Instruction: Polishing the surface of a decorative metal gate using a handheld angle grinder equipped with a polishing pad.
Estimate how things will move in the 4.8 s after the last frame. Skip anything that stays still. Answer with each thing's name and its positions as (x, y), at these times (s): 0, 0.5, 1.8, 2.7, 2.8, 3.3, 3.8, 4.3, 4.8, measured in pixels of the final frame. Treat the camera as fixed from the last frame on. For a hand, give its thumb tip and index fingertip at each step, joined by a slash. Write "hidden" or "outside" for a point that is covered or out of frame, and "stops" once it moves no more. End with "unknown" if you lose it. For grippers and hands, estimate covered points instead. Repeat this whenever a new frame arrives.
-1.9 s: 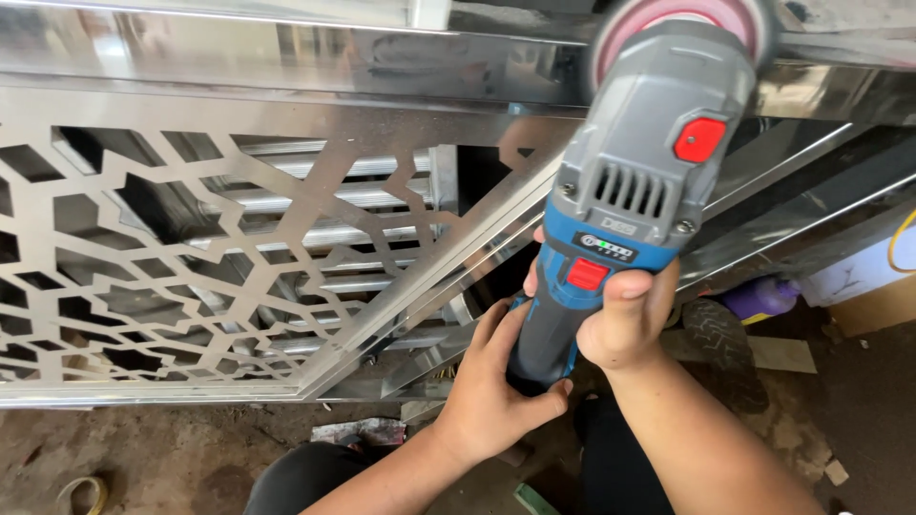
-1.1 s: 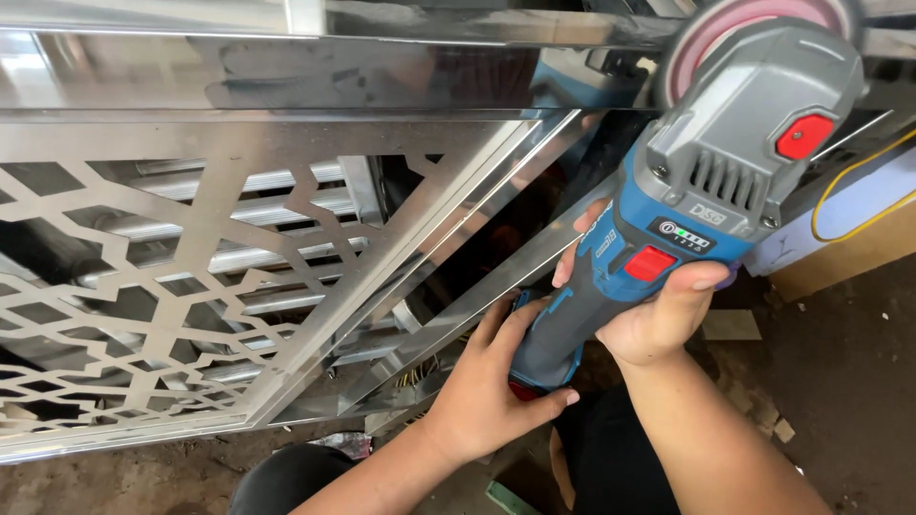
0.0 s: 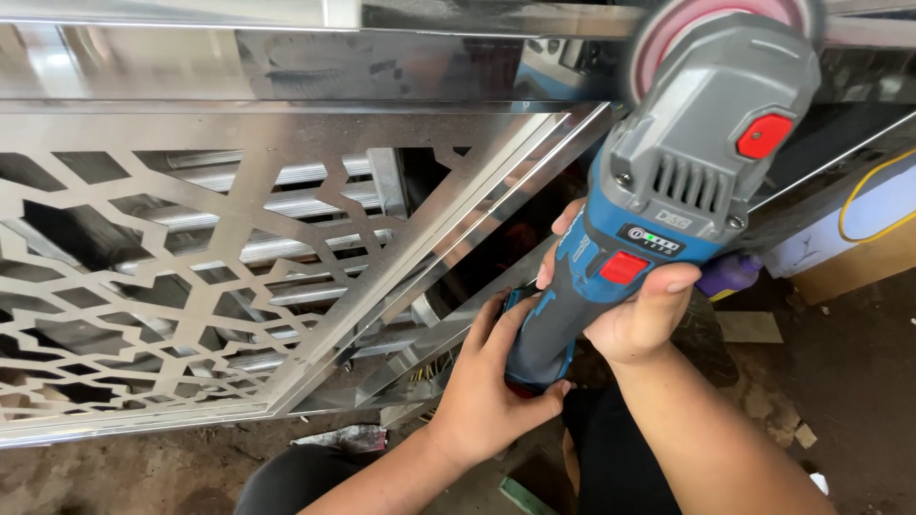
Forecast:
blue and gray angle grinder with polishing pad: (684, 192) (699, 186) (567, 198) (558, 201) (545, 203) (552, 202) (586, 199) (519, 210) (584, 205)
left hand: (566, 391)/(537, 298) (561, 393)/(539, 297) (493, 394)/(467, 305) (496, 388)/(471, 302) (489, 389)/(462, 303) (494, 385)/(470, 303) (516, 385)/(492, 299) (495, 392)/(464, 310) (521, 398)/(495, 312)
right hand: (683, 277)/(594, 196) (689, 275)/(597, 196) (546, 291)/(500, 200) (537, 292)/(493, 208) (520, 294)/(482, 205) (529, 293)/(505, 188) (569, 289)/(539, 189) (507, 304)/(472, 219) (568, 296)/(525, 202)

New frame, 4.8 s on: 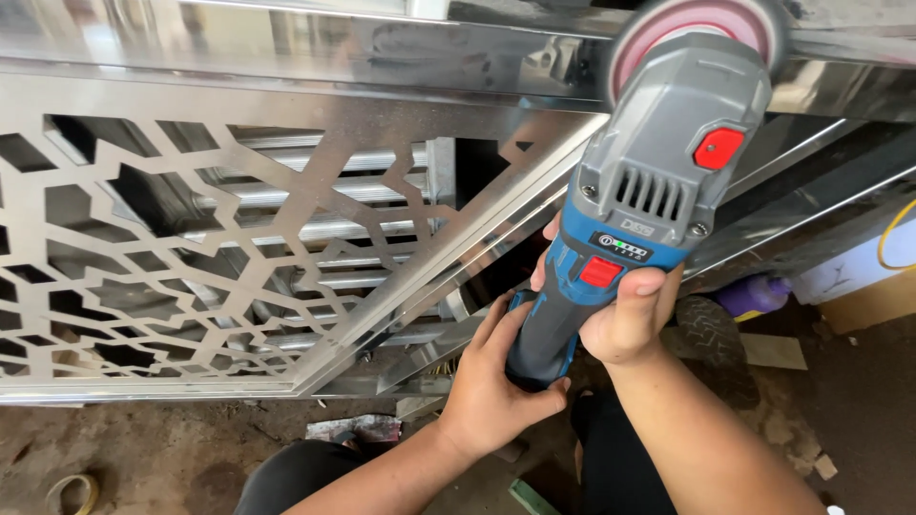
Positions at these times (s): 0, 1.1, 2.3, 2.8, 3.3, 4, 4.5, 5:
blue and gray angle grinder with polishing pad: (646, 202) (577, 211) (599, 205) (662, 204) (646, 207) (616, 222) (597, 231) (634, 231)
left hand: (561, 387)/(539, 303) (537, 388)/(512, 311) (549, 382)/(522, 299) (573, 387)/(554, 309) (579, 383)/(550, 291) (567, 391)/(541, 305) (566, 397)/(534, 302) (571, 399)/(551, 314)
right hand: (643, 277)/(593, 193) (590, 290)/(531, 222) (587, 278)/(534, 221) (646, 282)/(599, 190) (630, 291)/(555, 233) (591, 297)/(524, 305) (574, 307)/(518, 307) (605, 304)/(565, 227)

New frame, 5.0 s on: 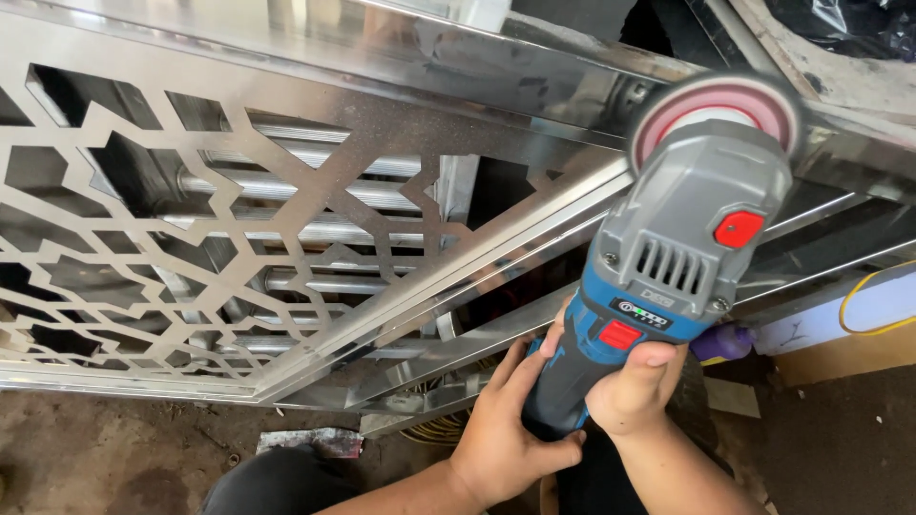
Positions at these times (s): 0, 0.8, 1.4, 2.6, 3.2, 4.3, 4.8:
blue and gray angle grinder with polishing pad: (667, 275) (637, 272) (785, 284) (594, 254) (620, 243) (562, 235) (622, 234)
left hand: (576, 439)/(561, 346) (577, 442)/(559, 349) (637, 451)/(629, 360) (532, 404)/(528, 372) (531, 387)/(518, 344) (506, 383)/(484, 322) (529, 385)/(511, 325)
right hand: (658, 351)/(598, 261) (627, 338)/(584, 301) (780, 347)/(705, 285) (586, 320)/(571, 265) (598, 304)/(580, 244) (545, 299)/(534, 244) (599, 295)/(578, 240)

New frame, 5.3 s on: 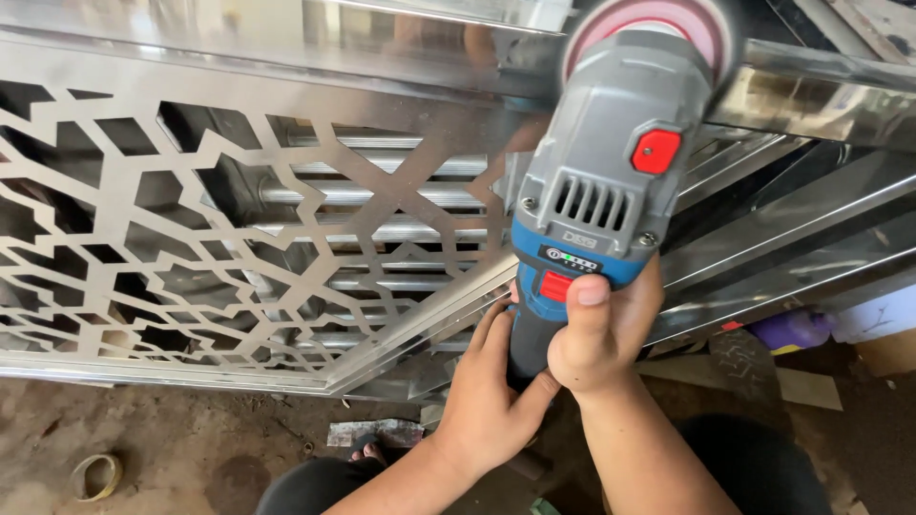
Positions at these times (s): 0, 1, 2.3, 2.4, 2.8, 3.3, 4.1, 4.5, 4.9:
blue and gray angle grinder with polishing pad: (590, 210) (717, 236) (623, 208) (657, 209) (649, 207) (564, 204) (692, 218) (655, 216) (691, 218)
left hand: (558, 368)/(538, 315) (607, 367)/(577, 309) (588, 360)/(562, 313) (596, 363)/(572, 316) (589, 363)/(561, 309) (566, 353)/(547, 316) (611, 358)/(587, 318) (603, 355)/(574, 307) (614, 356)/(584, 304)
right hand: (586, 282)/(586, 209) (692, 295)/(661, 224) (616, 280)/(629, 196) (641, 273)/(626, 224) (638, 273)/(600, 240) (565, 281)/(578, 204) (675, 278)/(628, 244) (643, 280)/(610, 236) (676, 278)/(624, 244)

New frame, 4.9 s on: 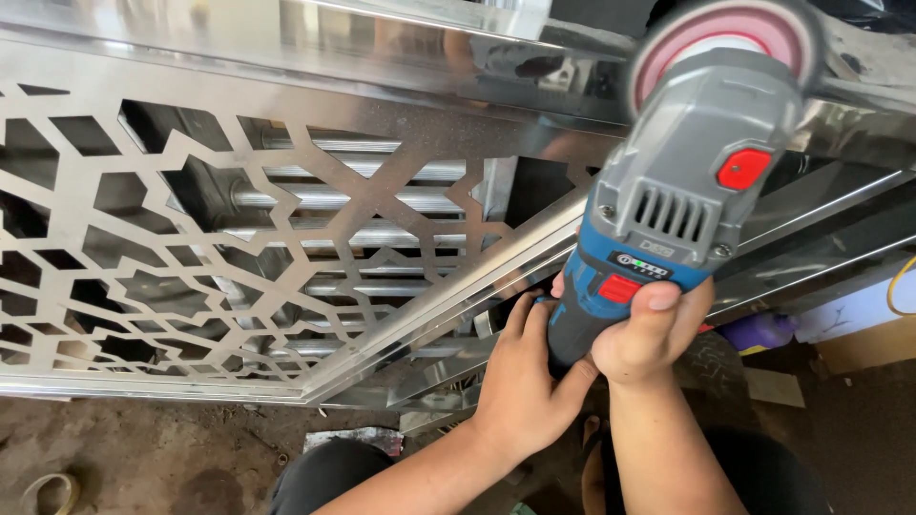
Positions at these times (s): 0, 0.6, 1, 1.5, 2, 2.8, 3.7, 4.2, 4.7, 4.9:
blue and gray angle grinder with polishing pad: (666, 223) (693, 223) (629, 223) (696, 224) (625, 212) (629, 208) (546, 204) (566, 203) (559, 203) (572, 201)
left hand: (593, 359)/(563, 308) (600, 360)/(572, 311) (580, 356)/(552, 305) (601, 364)/(570, 309) (558, 366)/(524, 312) (531, 367)/(503, 321) (492, 356)/(466, 310) (510, 362)/(483, 340) (511, 366)/(486, 342) (512, 369)/(491, 338)
right hand: (652, 281)/(602, 248) (673, 282)/(638, 217) (621, 281)/(572, 263) (676, 286)/(627, 232) (609, 281)/(550, 244) (596, 280)/(534, 239) (511, 278)/(509, 208) (533, 279)/(533, 216) (528, 281)/(525, 224) (536, 279)/(530, 218)

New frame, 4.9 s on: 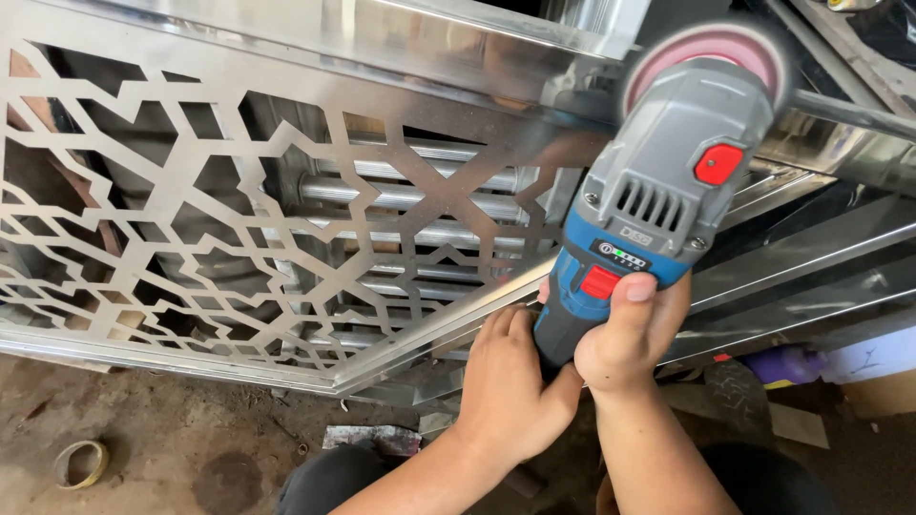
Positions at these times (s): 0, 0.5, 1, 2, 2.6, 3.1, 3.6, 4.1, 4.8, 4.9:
blue and gray angle grinder with polishing pad: (647, 212) (612, 201) (613, 200) (582, 199) (642, 203) (603, 202) (645, 211) (621, 208) (610, 205) (589, 204)
left hand: (567, 367)/(544, 338) (566, 359)/(536, 343) (569, 360)/(542, 345) (571, 354)/(543, 338) (582, 363)/(556, 343) (588, 360)/(563, 335) (604, 368)/(573, 357) (601, 365)/(576, 347) (597, 363)/(573, 347) (590, 366)/(571, 347)
right hand: (630, 274)/(610, 223) (638, 274)/(597, 225) (638, 272)/(599, 220) (622, 274)/(602, 194) (667, 275)/(627, 228) (656, 281)/(626, 221) (685, 289)/(656, 214) (671, 287)/(651, 216) (669, 289)/(642, 213) (652, 285)/(624, 220)

